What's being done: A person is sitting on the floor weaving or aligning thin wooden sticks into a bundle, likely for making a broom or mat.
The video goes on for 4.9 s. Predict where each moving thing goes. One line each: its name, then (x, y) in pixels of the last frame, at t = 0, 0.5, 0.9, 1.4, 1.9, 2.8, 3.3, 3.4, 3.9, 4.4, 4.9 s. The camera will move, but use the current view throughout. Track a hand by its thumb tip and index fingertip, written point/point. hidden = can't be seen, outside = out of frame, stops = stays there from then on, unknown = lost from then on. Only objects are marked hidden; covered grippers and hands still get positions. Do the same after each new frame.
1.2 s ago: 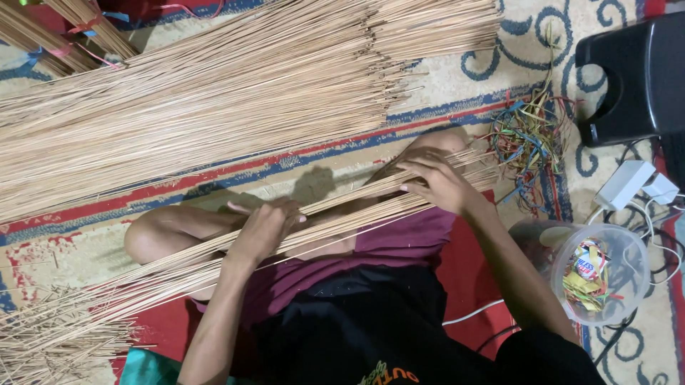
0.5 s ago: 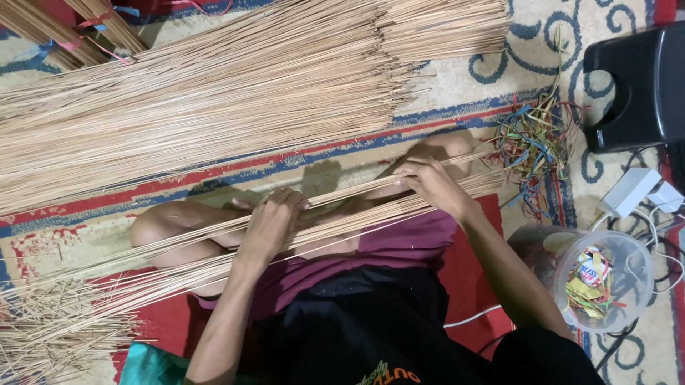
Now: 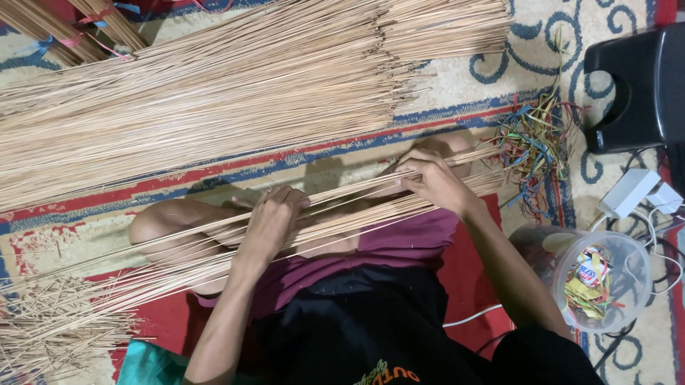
small bundle of thin wooden sticks: (316, 224) (315, 224) (315, 224) (314, 224) (315, 226) (316, 225) (316, 225) (317, 225) (308, 221) (291, 251) (291, 251)
left hand: (303, 203)/(303, 201) (301, 206)/(300, 203) (303, 204)/(303, 202) (299, 207)/(301, 204) (300, 206)/(306, 205) (293, 208)/(301, 206) (312, 217)/(299, 199) (300, 220)/(301, 206) (294, 188)/(290, 194) (238, 145)/(240, 146) (176, 96)/(195, 102)
right hand: (401, 181)/(399, 175) (399, 181)/(396, 176) (399, 178)/(396, 175) (400, 179)/(391, 178) (398, 180)/(393, 177) (395, 178)/(388, 172) (389, 193)/(382, 174) (389, 197)/(382, 179) (380, 160)/(376, 154) (345, 79)/(343, 82) (366, 72)/(367, 73)

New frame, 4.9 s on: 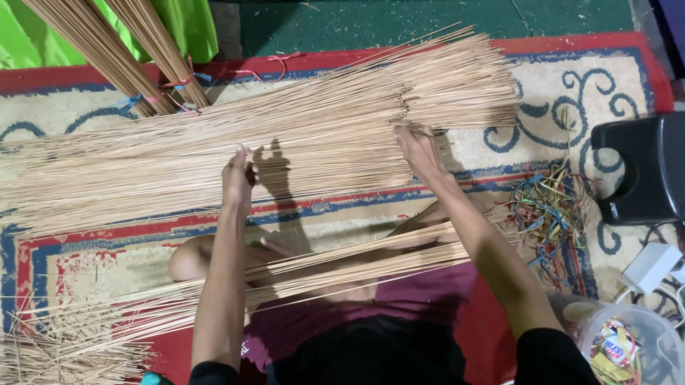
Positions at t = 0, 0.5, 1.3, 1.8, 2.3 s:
single thin wooden stick: hidden (443, 167) (473, 181) (473, 204) (457, 194)
left hand: (240, 146)/(253, 152) (311, 166)/(333, 172) (309, 213)/(330, 205) (329, 235)/(333, 235) (341, 256)/(346, 252)
right hand: (397, 136)/(397, 138) (422, 152)/(403, 150) (436, 173)/(427, 177) (432, 202)/(421, 214) (434, 203)/(424, 207)

